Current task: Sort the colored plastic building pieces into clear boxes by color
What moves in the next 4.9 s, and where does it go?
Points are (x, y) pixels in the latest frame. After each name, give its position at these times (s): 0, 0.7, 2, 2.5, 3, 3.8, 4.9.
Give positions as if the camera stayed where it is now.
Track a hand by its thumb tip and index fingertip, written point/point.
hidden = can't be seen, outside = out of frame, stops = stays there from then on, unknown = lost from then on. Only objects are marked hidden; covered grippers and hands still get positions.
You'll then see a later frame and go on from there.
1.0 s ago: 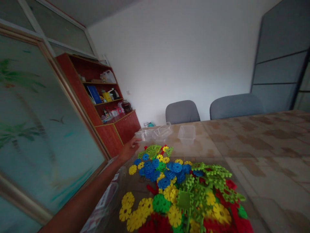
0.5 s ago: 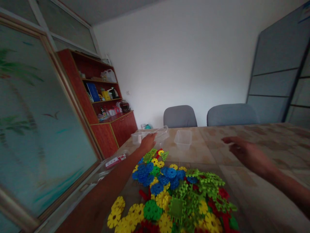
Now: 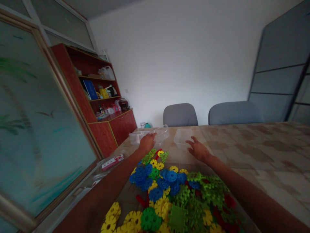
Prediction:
pile of colored plastic building pieces: (170, 197) (168, 201) (166, 198) (174, 206) (171, 206) (173, 204) (190, 214)
left hand: (155, 141)/(157, 135) (151, 163)/(149, 158) unknown
right hand: (185, 147)/(184, 142) (171, 159)/(169, 155) (157, 160)/(158, 155) (170, 162)/(171, 166) (160, 154)/(161, 152) (159, 157)/(159, 152) (240, 187)/(229, 173)

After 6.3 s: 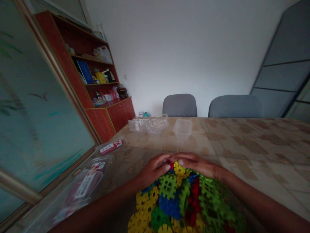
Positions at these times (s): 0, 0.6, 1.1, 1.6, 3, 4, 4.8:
pile of colored plastic building pieces: (180, 201) (179, 202) (182, 198) (180, 188) (182, 186) stops
clear plastic box: (183, 128) (183, 128) (183, 128) (183, 128) (183, 128) (198, 129) (236, 146)
left hand: (170, 166)/(173, 157) (155, 182)/(159, 169) (163, 203)/(170, 181) outside (151, 131)/(156, 124) (147, 136)/(147, 129) (157, 129)/(158, 127)
right hand: (179, 163)/(170, 163) outside/(220, 208) (210, 227)/(199, 186) (202, 229)/(191, 198) (191, 136)/(190, 132) (204, 132)/(205, 138) (252, 149)/(251, 146)

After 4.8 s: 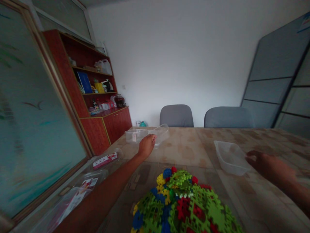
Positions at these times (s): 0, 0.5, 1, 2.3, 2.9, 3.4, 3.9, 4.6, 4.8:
clear plastic box: (159, 133) (171, 133) (185, 156) (185, 158) (185, 158) (190, 158) (193, 158) stops
clear plastic box: (156, 141) (156, 141) (156, 141) (174, 140) (172, 138) (184, 139) (190, 140) stops
clear plastic box: (134, 136) (134, 136) (134, 136) (134, 136) (136, 135) (144, 131) (159, 152) (160, 155) (160, 155)
left hand: (154, 140)/(156, 138) (163, 141)/(167, 140) (167, 156)/(171, 150) (158, 129)/(158, 129) (133, 135)/(133, 133) (145, 134)/(146, 129) (172, 151)/(171, 145) unknown
right hand: (247, 160)/(246, 157) (220, 150)/(216, 138) (203, 154)/(197, 155) (198, 159)/(196, 157) (179, 148)/(177, 145) (191, 147)/(190, 148) (194, 147)/(189, 145) stops

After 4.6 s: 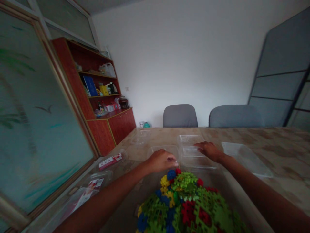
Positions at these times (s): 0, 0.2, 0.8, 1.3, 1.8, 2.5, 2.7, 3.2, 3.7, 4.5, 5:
pile of colored plastic building pieces: (186, 206) (186, 206) (186, 206) (186, 206) (186, 206) (186, 206) (186, 206) (186, 206) (186, 225) (185, 229) (186, 224)
clear plastic box: (245, 160) (245, 160) (245, 160) (241, 161) (234, 158) stops
clear plastic box: (140, 136) (143, 135) (159, 140) (163, 139) (168, 140) stops
right hand: (199, 149)/(193, 147) (199, 147)/(193, 144) (212, 148)/(206, 146) (230, 150)/(228, 147) (220, 149)/(218, 148) (204, 146)/(198, 143) (203, 149)/(196, 146) (203, 147)/(197, 146) (202, 186)/(194, 176) outside/(236, 214) unknown

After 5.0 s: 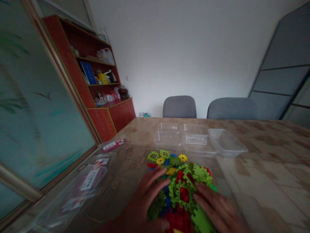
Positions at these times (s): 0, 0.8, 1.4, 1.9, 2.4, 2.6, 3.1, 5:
pile of colored plastic building pieces: (180, 191) (177, 192) (177, 195) (176, 196) (179, 195) (182, 197) (182, 203) (181, 201)
left hand: (165, 219)/(167, 181) (161, 161)/(163, 154) (151, 161)/(155, 158) (159, 163)/(164, 163) outside/(183, 202) (171, 228)/(179, 188) outside/(183, 205) (175, 213)/(180, 214)

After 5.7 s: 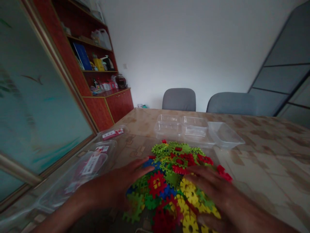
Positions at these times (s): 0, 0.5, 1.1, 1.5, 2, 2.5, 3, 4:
pile of colored plastic building pieces: (177, 184) (180, 184) (183, 182) (183, 181) (188, 183) (185, 185) stops
left hand: (135, 213)/(154, 167) (155, 192)/(161, 159) (153, 192)/(161, 167) (154, 185)/(163, 163) (170, 201)/(187, 173) (178, 211)/(191, 179) (179, 203)/(191, 171) (179, 199)/(190, 168)
right hand: (198, 207)/(184, 177) (190, 189)/(178, 176) (170, 219)/(169, 213) (169, 219)/(167, 213) (160, 227)/(164, 222) (235, 192)/(218, 169) (228, 195)/(211, 174) (223, 194)/(208, 169)

